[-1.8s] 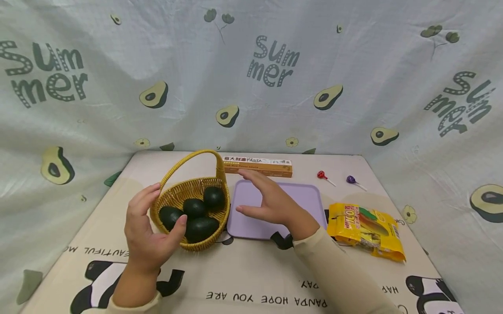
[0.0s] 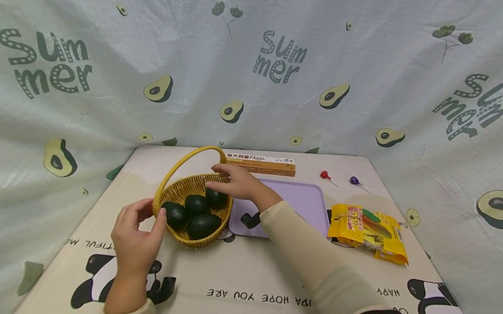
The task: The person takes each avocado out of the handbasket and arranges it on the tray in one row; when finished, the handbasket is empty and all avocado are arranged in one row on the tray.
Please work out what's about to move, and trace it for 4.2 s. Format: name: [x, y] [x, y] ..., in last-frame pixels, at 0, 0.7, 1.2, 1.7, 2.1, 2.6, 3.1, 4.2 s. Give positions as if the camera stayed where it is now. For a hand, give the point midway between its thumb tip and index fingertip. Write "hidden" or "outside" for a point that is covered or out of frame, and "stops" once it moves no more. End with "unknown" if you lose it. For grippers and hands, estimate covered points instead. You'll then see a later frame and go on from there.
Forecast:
dark green avocado: [216, 198] [216, 198] [216, 198] [214, 199] [206, 195] [205, 188] [205, 187] [209, 187]
right hand: [206, 176] [203, 182] [202, 189] [201, 192] [199, 196] [197, 190] [194, 185] [201, 191]

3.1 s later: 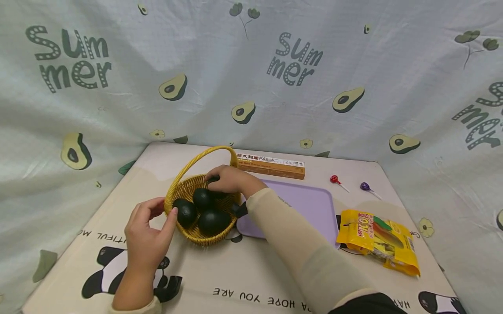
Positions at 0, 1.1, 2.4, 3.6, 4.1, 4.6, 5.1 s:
dark green avocado: [216, 186] [221, 186] [248, 184] [253, 196] [251, 200] stops
right hand: [204, 184] [211, 189] [238, 184] [245, 193] [242, 198] [242, 197] [246, 193]

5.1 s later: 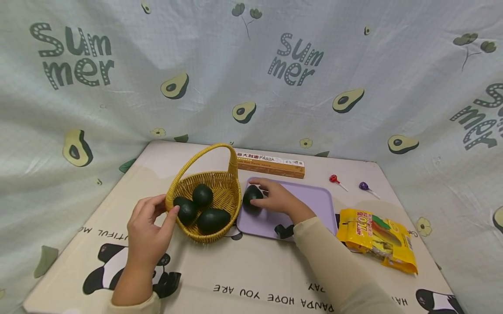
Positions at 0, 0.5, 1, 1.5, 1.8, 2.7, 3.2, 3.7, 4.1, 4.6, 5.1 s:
right hand: [246, 191] [249, 183] [241, 181] [232, 184] [227, 187] [211, 196] [206, 204] [203, 209] [201, 215] stops

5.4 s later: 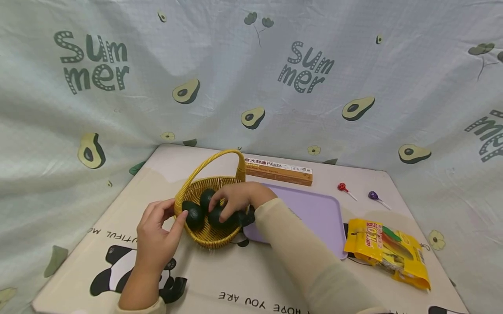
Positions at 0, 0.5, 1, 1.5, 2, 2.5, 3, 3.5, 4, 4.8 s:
dark green avocado: [223, 218] [224, 204] [230, 192] [240, 184] [247, 182] [257, 183] [265, 187] [273, 186] [280, 194] [280, 204]
right hand: [211, 217] [214, 204] [221, 194] [230, 183] [237, 179] [247, 177] [256, 178] [265, 180] [269, 190] [273, 200]

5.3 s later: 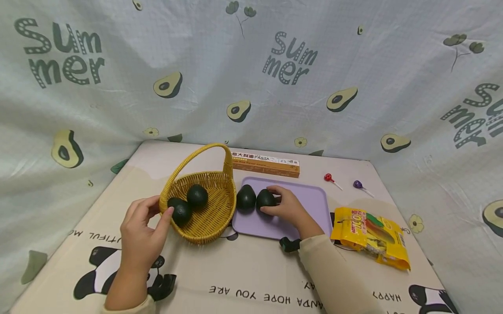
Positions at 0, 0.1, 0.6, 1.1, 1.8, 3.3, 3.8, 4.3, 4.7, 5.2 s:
right hand: [260, 198] [260, 199] [260, 199] [262, 196] [262, 185] [236, 188] [221, 192] [212, 194] [205, 194] [200, 193]

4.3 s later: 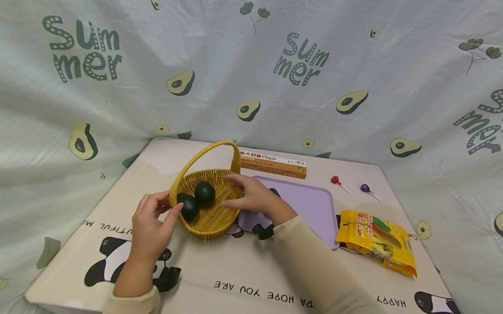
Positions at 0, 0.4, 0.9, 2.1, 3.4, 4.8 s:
dark green avocado: [204, 194] [204, 194] [204, 194] [203, 194] [210, 196] [218, 187]
right hand: [219, 190] [213, 191] [208, 189] [196, 189] [198, 193] [208, 190]

